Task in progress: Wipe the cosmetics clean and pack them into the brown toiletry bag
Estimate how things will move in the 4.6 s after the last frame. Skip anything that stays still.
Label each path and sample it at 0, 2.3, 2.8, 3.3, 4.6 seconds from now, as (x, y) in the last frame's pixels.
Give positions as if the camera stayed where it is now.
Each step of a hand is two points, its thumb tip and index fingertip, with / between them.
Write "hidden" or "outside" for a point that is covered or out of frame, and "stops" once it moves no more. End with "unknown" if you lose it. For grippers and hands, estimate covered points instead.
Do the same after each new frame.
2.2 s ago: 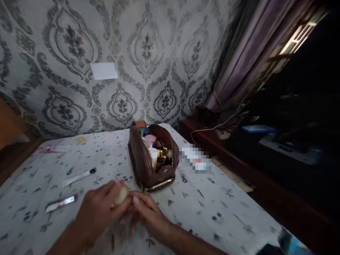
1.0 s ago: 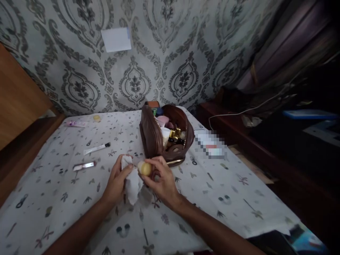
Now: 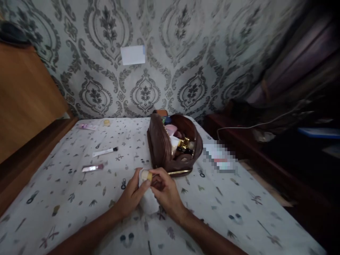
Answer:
white cleaning wipe: (149, 198) hidden (123, 167) (87, 139) (127, 179)
small jar with yellow lid: (147, 176) (174, 131) stops
small jar with yellow lid: (107, 123) (107, 123) (107, 123) (107, 123) (133, 158)
right hand: (147, 185)/(149, 172) (182, 127)/(177, 127) (145, 182)/(151, 191) (130, 186)/(135, 192) (138, 178)/(138, 155)

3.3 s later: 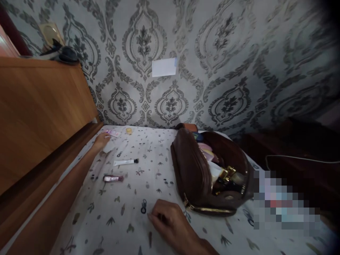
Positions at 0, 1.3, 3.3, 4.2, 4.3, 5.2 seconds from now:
white cleaning wipe: (108, 147) (150, 209) (152, 243) (168, 237) (169, 238) (147, 208)
small jar with yellow lid: (129, 130) (154, 177) (160, 211) (205, 143) (204, 143) (202, 143)
left hand: (114, 136)/(113, 138) (161, 184)/(161, 175) (167, 223)/(158, 208) (178, 228)/(166, 229) (178, 229)/(167, 231) (153, 184)/(151, 189)
right hand: (151, 216)/(156, 227) (162, 209)/(164, 179) (170, 231)/(164, 214) (208, 146)/(214, 147) (206, 146)/(211, 147) (185, 210)/(189, 216)

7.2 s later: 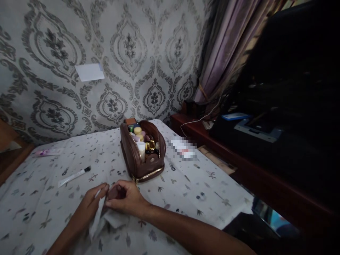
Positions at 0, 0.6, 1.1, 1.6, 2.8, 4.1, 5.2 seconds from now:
white cleaning wipe: (101, 216) (116, 216) (114, 215) (115, 195) (109, 191) (112, 192) (103, 184)
pink lip gloss with shiny cap: (113, 193) hidden hidden hidden hidden (116, 174) (114, 185)
left hand: (111, 187)/(104, 198) (116, 195)/(118, 185) (112, 190)/(119, 188) (119, 199)/(116, 176) (106, 185)/(111, 180) (111, 200)/(118, 185) (103, 189)/(108, 173)
right hand: (102, 211)/(112, 197) (117, 214)/(110, 209) (109, 229)/(111, 214) (107, 204)/(110, 193) (100, 209)/(107, 200) (115, 182)/(115, 180) (111, 187)/(113, 189)

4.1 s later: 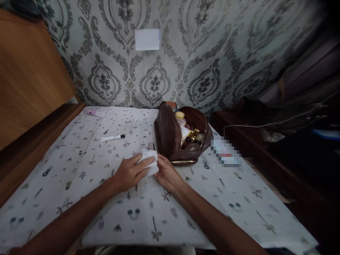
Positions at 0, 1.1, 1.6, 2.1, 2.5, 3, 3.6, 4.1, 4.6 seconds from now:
white cleaning wipe: (149, 162) (141, 153) (149, 162) (141, 162) (134, 155) (145, 163) (140, 158) (137, 155) (148, 164)
pink lip gloss with shiny cap: (151, 149) (150, 157) (151, 150) (148, 159) (146, 160) (148, 152) (147, 159) (146, 161) (149, 152)
left hand: (148, 168)/(155, 158) (140, 157)/(146, 145) (146, 168)/(155, 161) (143, 156)/(141, 161) (137, 151)/(134, 150) (146, 165)/(151, 165) (141, 157)/(145, 156) (139, 154)/(142, 150) (145, 167)/(154, 167)
right hand: (153, 155)/(151, 153) (151, 157)/(149, 160) (154, 154)/(151, 153) (151, 159)/(147, 157) (148, 161)/(143, 161) (152, 156)/(149, 154) (150, 158)/(146, 158) (148, 160)/(144, 160) (152, 156)/(149, 158)

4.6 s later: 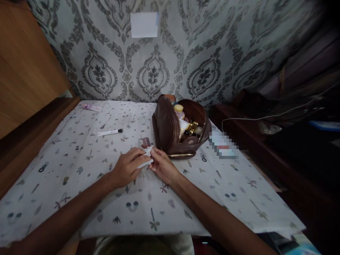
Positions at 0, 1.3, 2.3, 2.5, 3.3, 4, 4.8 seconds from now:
white cleaning wipe: (146, 158) (148, 163) (147, 162) (147, 162) (147, 161) (141, 163) (182, 159)
pink lip gloss with shiny cap: (147, 146) (146, 147) (146, 147) (145, 147) (148, 146) (169, 148) (205, 104)
left hand: (143, 161)/(152, 161) (146, 165)/(153, 163) (146, 163)/(152, 161) (147, 164)/(153, 162) (146, 163)/(152, 161) (145, 153)/(143, 162) (183, 160)/(189, 148)
right hand: (149, 150)/(147, 152) (147, 151)/(146, 144) (149, 149)/(147, 148) (150, 149)/(146, 148) (150, 147)/(146, 150) (169, 150)/(168, 145) (207, 104)/(209, 95)

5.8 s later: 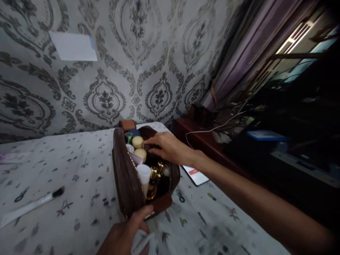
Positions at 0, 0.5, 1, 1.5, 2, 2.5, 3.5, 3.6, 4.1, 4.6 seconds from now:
white cleaning wipe: (143, 243) (142, 243) (143, 243) (138, 247) outside outside (52, 195) (45, 198) (63, 201) outside
slim white tube with black tip: (32, 206) (32, 206) (32, 206) (32, 206) (32, 206) (32, 206) (32, 206) (32, 206) (52, 227) outside
left hand: (149, 247)/(152, 202) (143, 244)/(151, 205) (141, 239)/(149, 203) (135, 243)/(145, 206) outside/(132, 223) outside/(133, 228) (42, 204)/(51, 195) (44, 203)/(54, 194) (53, 212)/(64, 195) (75, 253)/(82, 226)
right hand: (150, 148)/(143, 146) (150, 148)/(144, 141) (151, 149)/(144, 143) (153, 143)/(146, 143) (150, 146)/(141, 143) (147, 146)/(142, 143) (110, 241)/(94, 237) outside/(78, 249) outside outside

